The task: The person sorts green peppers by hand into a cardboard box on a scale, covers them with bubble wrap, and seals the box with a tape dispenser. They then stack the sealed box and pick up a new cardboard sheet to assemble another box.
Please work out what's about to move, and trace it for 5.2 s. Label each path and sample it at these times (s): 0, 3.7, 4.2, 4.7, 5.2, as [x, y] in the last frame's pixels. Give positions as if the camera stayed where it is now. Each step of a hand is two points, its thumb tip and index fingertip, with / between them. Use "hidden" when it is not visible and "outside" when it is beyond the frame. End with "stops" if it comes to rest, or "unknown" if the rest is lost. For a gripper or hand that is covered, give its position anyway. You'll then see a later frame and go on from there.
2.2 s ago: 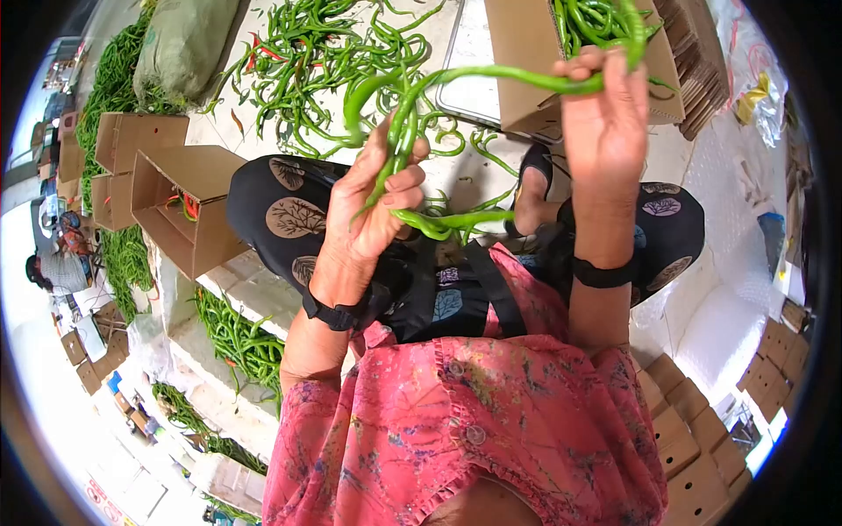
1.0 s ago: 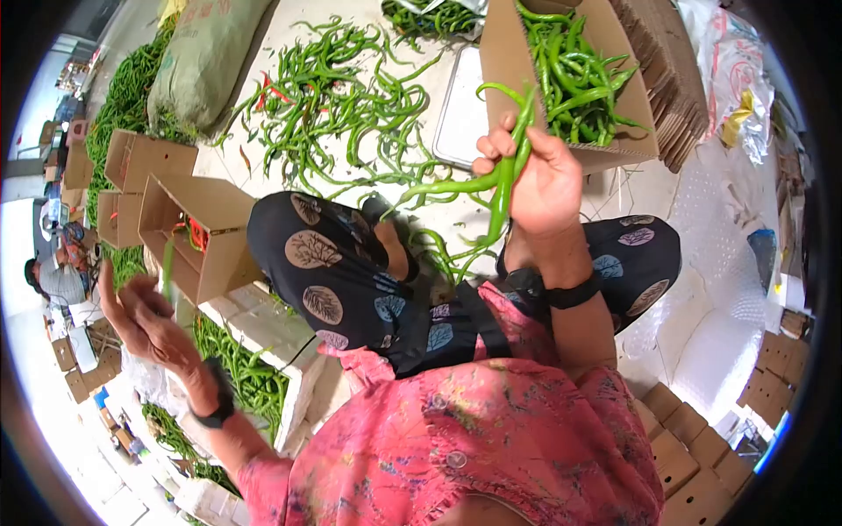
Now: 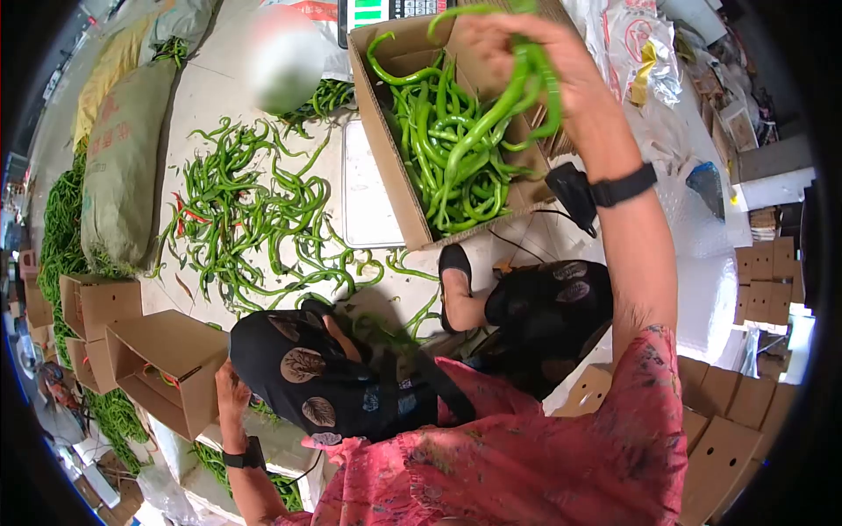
right hand: [492, 26]/[470, 34] [506, 114]/[511, 86] [523, 123]/[528, 105] [496, 188]/[497, 178] [339, 291]/[336, 292]

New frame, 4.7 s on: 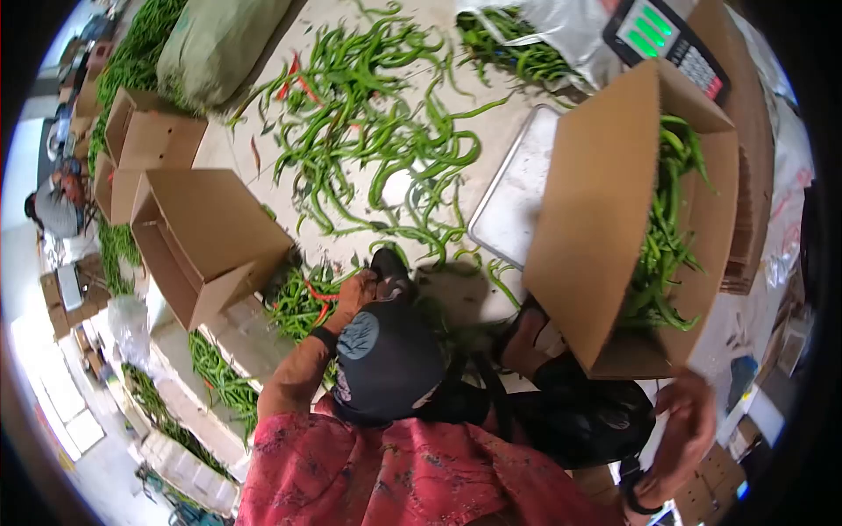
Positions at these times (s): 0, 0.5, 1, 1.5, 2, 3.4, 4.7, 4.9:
large bunch of green peppers: hidden [428, 150] [450, 162] [391, 179] [368, 209] [373, 88] [231, 232] [202, 292]
right hand: [677, 403]/[679, 376] [476, 354]/[467, 344] [471, 304]/[464, 299] [475, 302]/[468, 299] [468, 298]/[462, 295] [458, 286]/[455, 284] [406, 292]/[390, 276] [371, 245]/[351, 237]

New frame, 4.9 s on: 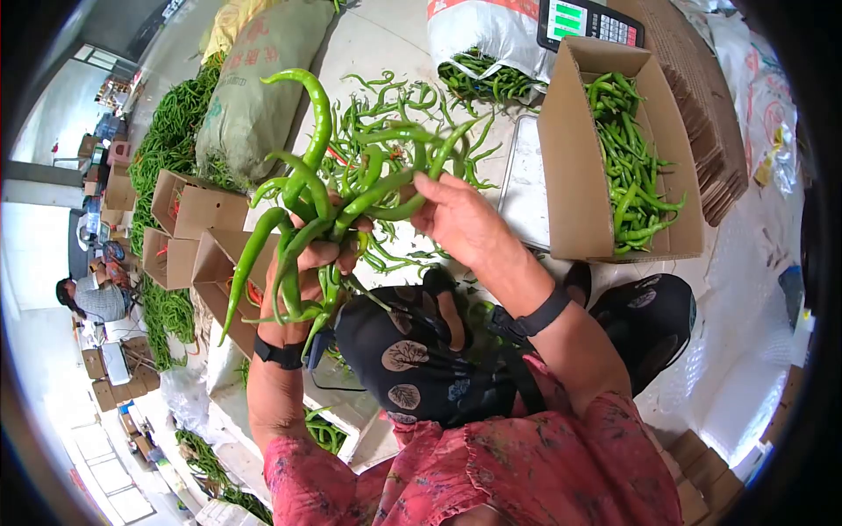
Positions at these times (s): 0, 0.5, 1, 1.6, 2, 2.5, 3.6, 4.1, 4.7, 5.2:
large bunch of green peppers: [322, 204] [344, 286] [428, 240] [395, 249] [349, 248] [383, 247] [399, 260] [422, 261] [410, 286] [454, 320]
few curved green peppers: [414, 184] [489, 187] [505, 317] [526, 268] [595, 246] [632, 262] hidden hidden hidden hidden
single long green pepper: hidden hidden hidden hidden hidden [458, 257] [488, 291] [530, 298] hidden hidden
pair of long green peppers: hidden hidden hidden hidden hidden hidden hidden hidden [427, 219] [498, 271]
left hand: [327, 252]/[339, 200] [374, 308]/[348, 262] [441, 264]/[416, 220] [411, 253]/[397, 231] [364, 249]/[346, 236] [384, 249]/[373, 238] [410, 261]/[389, 227] [422, 257]/[422, 231] [415, 295]/[427, 257] [460, 331]/[477, 278]
right hand: [421, 176]/[409, 180] [500, 171]/[474, 163] [497, 273]/[473, 265] [521, 245]/[513, 242] [615, 230]/[593, 218] [646, 263]/[612, 215] [614, 217]/[627, 172] [524, 283]/[508, 279] [490, 348]/[474, 343] [486, 279]/[473, 278]

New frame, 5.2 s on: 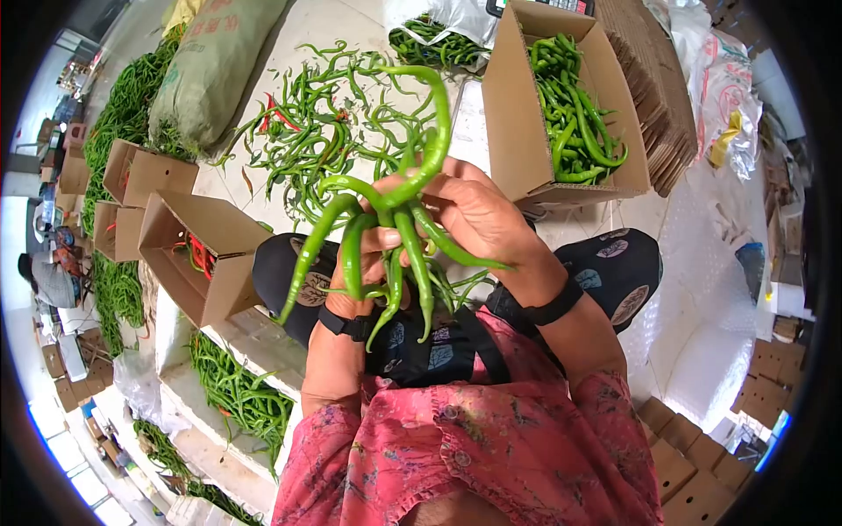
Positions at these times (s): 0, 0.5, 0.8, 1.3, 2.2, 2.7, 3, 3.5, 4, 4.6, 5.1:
large bunch of green peppers: [388, 224] [389, 200] [355, 191] [374, 189] [399, 187] [394, 193] [401, 185] [418, 188] [443, 194] [525, 189] [639, 176]
pair of long green peppers: [432, 171] [464, 152] [501, 158] [575, 120] hidden hidden hidden hidden hidden hidden hidden
small curled green pepper: hidden hidden hidden hidden hidden [341, 169] [337, 167] [346, 173] [387, 180] [279, 195] hidden
left hand: [394, 234]/[411, 187] [395, 191]/[387, 155] [361, 183]/[357, 159] [379, 184]/[373, 158] [399, 190]/[404, 158] [406, 197]/[406, 169] [405, 195]/[398, 159] [416, 194]/[412, 171] [452, 202]/[440, 180] [304, 202]/[274, 165] [183, 347]/[179, 334]
right hand: [418, 174]/[406, 177] [470, 141]/[447, 128] [513, 130]/[493, 115] [590, 105]/[570, 78] [445, 152]/[432, 167] [569, 69]/[556, 69] [433, 213]/[437, 204] [454, 217]/[461, 210] [456, 222]/[440, 199] [523, 192]/[502, 164] [667, 160]/[631, 135]

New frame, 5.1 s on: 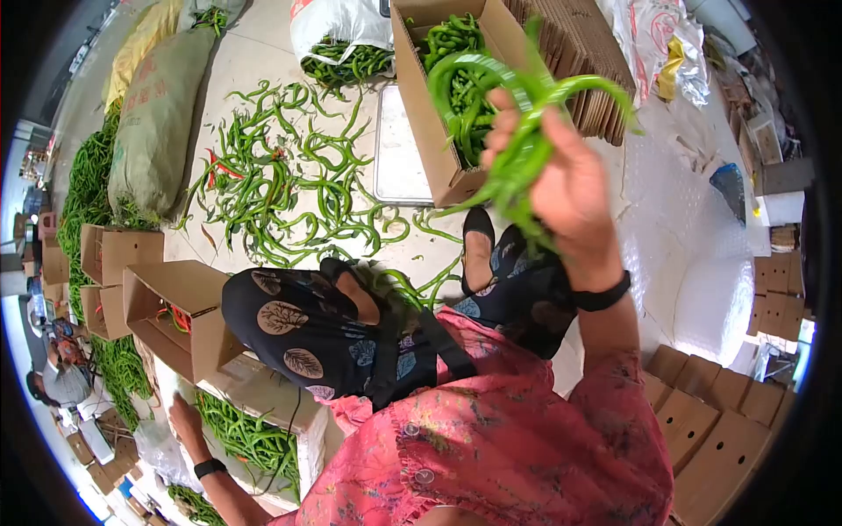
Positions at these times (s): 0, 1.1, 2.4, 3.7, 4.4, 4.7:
left hand: [184, 405]/[178, 394] [367, 240]/[383, 228] [313, 316]/[310, 307] [356, 354]/[356, 345] [358, 164]/[348, 150] [421, 99]/[417, 88]
right hand: [552, 109]/[504, 97] [411, 268]/[406, 270] [433, 276]/[437, 276] [397, 288]/[398, 285] [560, 89]/[556, 81] [527, 89]/[521, 82]

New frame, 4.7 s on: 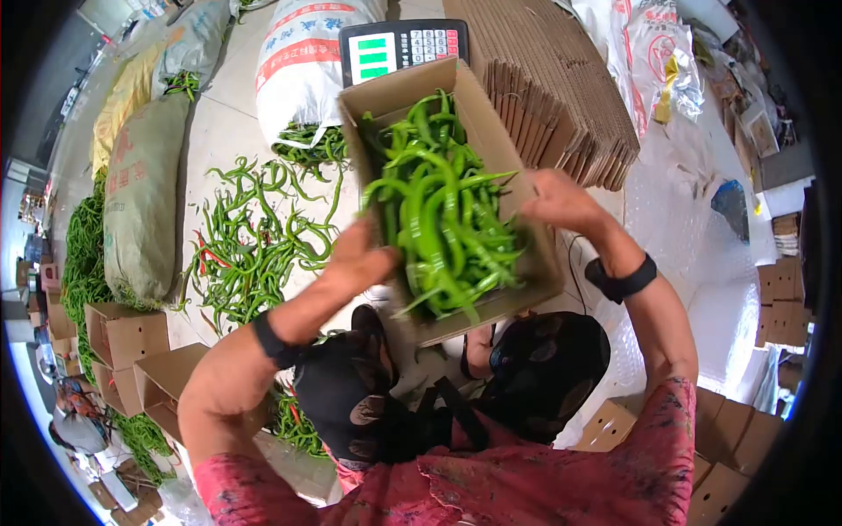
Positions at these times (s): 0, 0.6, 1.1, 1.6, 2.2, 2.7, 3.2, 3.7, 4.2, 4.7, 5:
open cardboard box of green peppers: [445, 204] [418, 237] [415, 236] [425, 232] [424, 236] [430, 250] [433, 260] [430, 270] stops
left hand: [394, 248]/[390, 219] [338, 267]/[342, 233] [333, 238]/[343, 220] [344, 234]/[354, 221] [344, 244]/[340, 241] [370, 253]/[370, 245] [382, 260]/[380, 254] [339, 252]/[340, 247] [323, 307]/[328, 284] [357, 353]/[356, 326] [403, 373]/[416, 344]
right hand: [517, 217]/[511, 200] [499, 235]/[497, 227] [501, 240]/[506, 237] [518, 232]/[521, 229] [503, 237]/[501, 224] [492, 251]/[489, 251] [490, 274]/[485, 274] [498, 254]/[492, 250] [549, 286]/[541, 250] [542, 319]/[534, 281] [537, 374]/[532, 331]

